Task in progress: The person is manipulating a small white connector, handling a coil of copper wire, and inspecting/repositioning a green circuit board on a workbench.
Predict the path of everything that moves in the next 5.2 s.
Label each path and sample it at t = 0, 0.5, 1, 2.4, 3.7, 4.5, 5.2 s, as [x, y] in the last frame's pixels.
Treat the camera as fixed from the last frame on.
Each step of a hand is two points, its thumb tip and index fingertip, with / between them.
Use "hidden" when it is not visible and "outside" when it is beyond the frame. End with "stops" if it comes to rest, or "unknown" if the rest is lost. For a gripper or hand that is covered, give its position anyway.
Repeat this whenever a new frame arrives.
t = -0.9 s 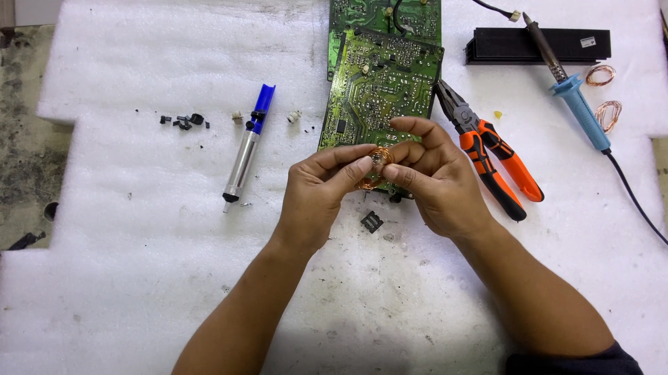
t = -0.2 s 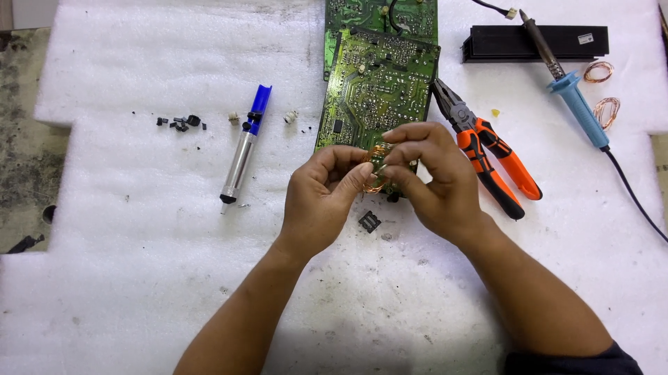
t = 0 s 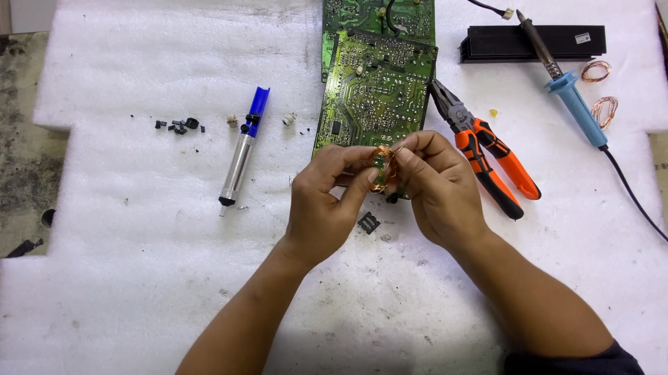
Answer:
copper wire coil: [381, 169] [380, 175] [404, 191] hidden [634, 127] stops
green circuit board with brown component side: [376, 107] [376, 107] [376, 107] [374, 100] [306, 58] [394, 87] [429, 117]
orange and black pliers: [480, 145] [480, 145] [480, 145] [480, 145] [504, 165] [557, 199] [557, 199]
black cable with small white connector: [507, 14] [507, 14] [507, 14] [495, 25] hidden outside [483, 16]
left hand: [372, 167]/[373, 149] [375, 171]/[373, 158] [388, 191]/[398, 187] [352, 155]/[349, 138] [249, 117]/[241, 114] [299, 134]/[303, 113] [368, 173]/[373, 167]
right hand: [399, 150]/[399, 149] [390, 154]/[389, 152] [400, 200]/[399, 197] [588, 79]/[609, 53] [483, 167]/[486, 140] [501, 93]/[466, 75] [517, 72]/[483, 72]

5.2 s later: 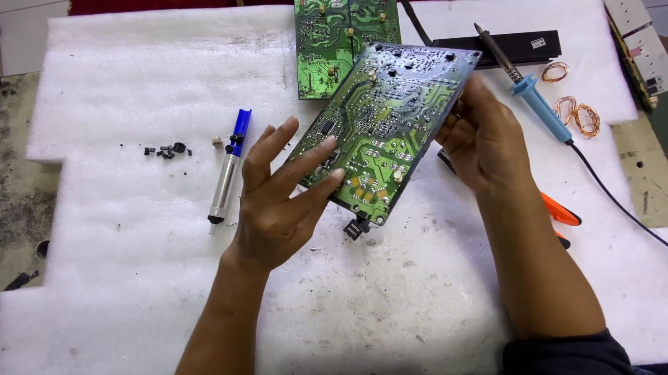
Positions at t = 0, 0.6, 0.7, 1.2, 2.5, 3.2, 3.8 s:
green circuit board with brown component side: [384, 127] [335, 164] [335, 168] [340, 167] stops
blue-handled soldering iron: [524, 85] [524, 85] [524, 85] [524, 85] [528, 86] [556, 84] [577, 69]
blue and silver desoldering pump: [230, 168] [230, 168] [230, 168] [230, 168] [230, 168] [230, 168] [216, 132]
black cable with small white connector: [437, 32] [487, 41] [481, 68] [472, 131] [343, 47] [448, 122] [461, 117]
left hand: [341, 181]/[344, 175] [279, 218]/[298, 208] [295, 231]/[298, 209] [310, 250]/[301, 208] [371, 72]/[365, 68] [474, 153]/[485, 151] [228, 153]/[211, 158]
right hand: [469, 81]/[442, 82] [389, 147]/[384, 145] [387, 153]/[388, 156] [551, 96]/[574, 80] [539, 107]/[539, 101] [569, 105]/[579, 96] [611, 58]/[612, 60]

